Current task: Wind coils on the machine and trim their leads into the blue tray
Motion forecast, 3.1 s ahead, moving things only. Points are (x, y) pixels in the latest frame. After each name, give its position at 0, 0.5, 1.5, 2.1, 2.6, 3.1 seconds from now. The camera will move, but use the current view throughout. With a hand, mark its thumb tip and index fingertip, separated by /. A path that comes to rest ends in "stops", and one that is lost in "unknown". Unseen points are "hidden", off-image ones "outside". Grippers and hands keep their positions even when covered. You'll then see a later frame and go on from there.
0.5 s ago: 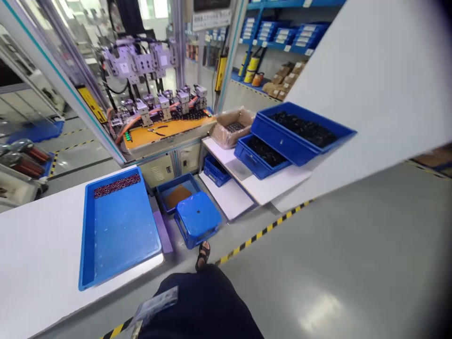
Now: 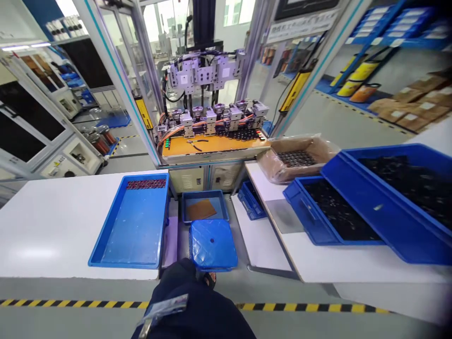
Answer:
shallow blue tray with rows of wound coils: (134, 220) (134, 220) (134, 220) (137, 216) (137, 210) (138, 194)

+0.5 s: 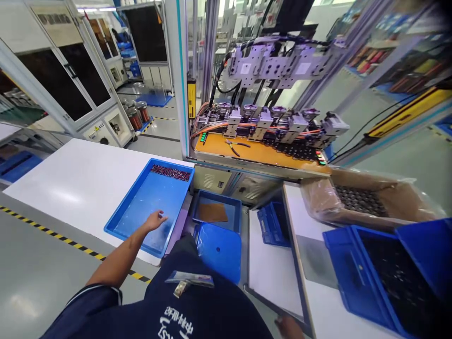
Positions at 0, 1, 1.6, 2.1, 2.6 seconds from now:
shallow blue tray with rows of wound coils: (152, 204) (152, 204) (154, 199) (155, 193) (161, 178)
left hand: (165, 211)/(164, 212) (177, 180)/(179, 183) (193, 189)/(192, 185) (192, 181)/(190, 180) (194, 174)/(190, 170)
right hand: (271, 280)/(276, 279) (245, 149)/(251, 149) (243, 149)/(249, 147) (240, 148)/(246, 146) (238, 146)/(244, 144)

